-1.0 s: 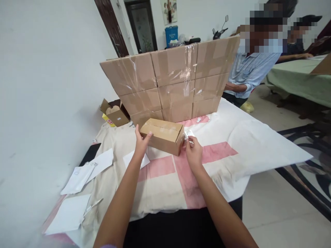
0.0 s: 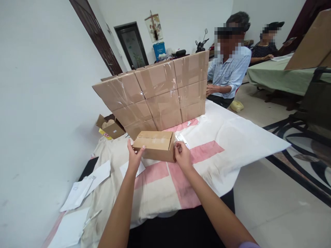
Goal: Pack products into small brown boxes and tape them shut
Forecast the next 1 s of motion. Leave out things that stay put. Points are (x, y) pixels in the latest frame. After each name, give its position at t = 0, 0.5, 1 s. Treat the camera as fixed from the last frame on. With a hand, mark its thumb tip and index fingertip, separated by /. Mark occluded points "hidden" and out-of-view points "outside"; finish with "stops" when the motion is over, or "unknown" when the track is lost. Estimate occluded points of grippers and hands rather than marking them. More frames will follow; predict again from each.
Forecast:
right hand: (177, 147)/(175, 144) (177, 148)/(175, 149) (176, 150)/(175, 152)

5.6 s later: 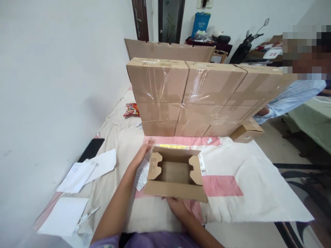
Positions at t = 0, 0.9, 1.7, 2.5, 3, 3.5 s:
small brown cardboard box: (175, 174) (174, 174) (174, 175) (168, 171) (166, 172) (169, 177)
yellow snack box: (173, 147) (173, 146) (162, 117) (175, 158) (171, 164) (173, 170)
left hand: (151, 144)/(153, 140) (160, 144)/(164, 139) (151, 129)/(142, 110) (157, 162)/(172, 145) (163, 166)/(175, 156) (172, 179)/(168, 172)
right hand: (162, 192)/(163, 200) (160, 195)/(158, 193) (159, 196)/(156, 194) (159, 198)/(156, 195) (159, 195)/(156, 193) (187, 202)/(186, 199)

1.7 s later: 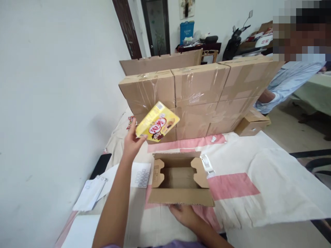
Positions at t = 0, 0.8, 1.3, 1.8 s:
small brown cardboard box: (180, 179) (174, 177) (172, 178) (173, 182)
yellow snack box: (157, 123) (177, 161) (175, 168) (178, 174)
left hand: (148, 137)/(138, 120) (159, 168)/(171, 149) (167, 172)/(177, 160) (176, 183)/(172, 177)
right hand: (167, 203)/(165, 202) (168, 205)/(166, 203) (168, 202)/(164, 200) (193, 206)/(193, 203)

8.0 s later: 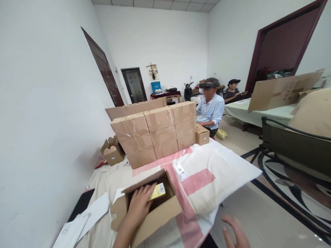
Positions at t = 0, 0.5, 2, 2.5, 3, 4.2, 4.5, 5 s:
small brown cardboard box: (148, 205) (147, 196) (150, 192) (149, 191) (150, 191) (150, 170) (147, 171) (147, 171)
yellow snack box: (156, 192) (154, 187) (150, 188) (148, 183) hidden hidden hidden hidden
left hand: (147, 199)/(155, 183) (150, 195)/(156, 180) (129, 220)/(131, 194) (126, 196)/(118, 186) (138, 194)/(139, 187) (156, 176)/(156, 170) (177, 181)/(180, 175) (185, 174)/(178, 163)
right hand: (218, 222)/(215, 215) (168, 195)/(165, 188) (174, 192)/(166, 186) (165, 178)/(166, 164) (166, 182)/(162, 175) (184, 165)/(182, 170) stops

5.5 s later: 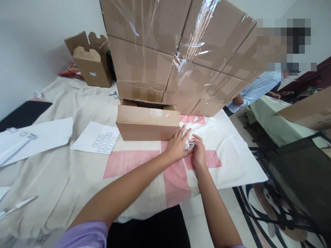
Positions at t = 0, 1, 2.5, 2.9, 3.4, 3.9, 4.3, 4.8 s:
right hand: (196, 140)/(190, 142) (195, 148)/(193, 157) stops

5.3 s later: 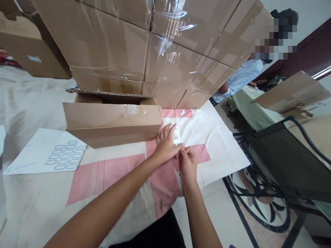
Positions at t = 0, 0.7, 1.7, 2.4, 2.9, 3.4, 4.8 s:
small brown cardboard box: (114, 122) (114, 122) (114, 122) (114, 122) (114, 122) (114, 122) (123, 120)
piece of clear tape: hidden hidden hidden hidden (185, 147) (35, 36) (124, 106)
left hand: (180, 144)/(176, 125) (180, 145)/(177, 127) (180, 145)/(176, 127) (181, 145)/(176, 127) (190, 139)/(185, 119) (1, 25)/(47, 39) (119, 102)/(122, 103)
right hand: (182, 147)/(182, 157) (182, 148)/(182, 157) (181, 146)/(182, 156) (181, 147)/(184, 156) (185, 147)/(184, 152) (36, 61)/(47, 77) (138, 98)/(131, 95)

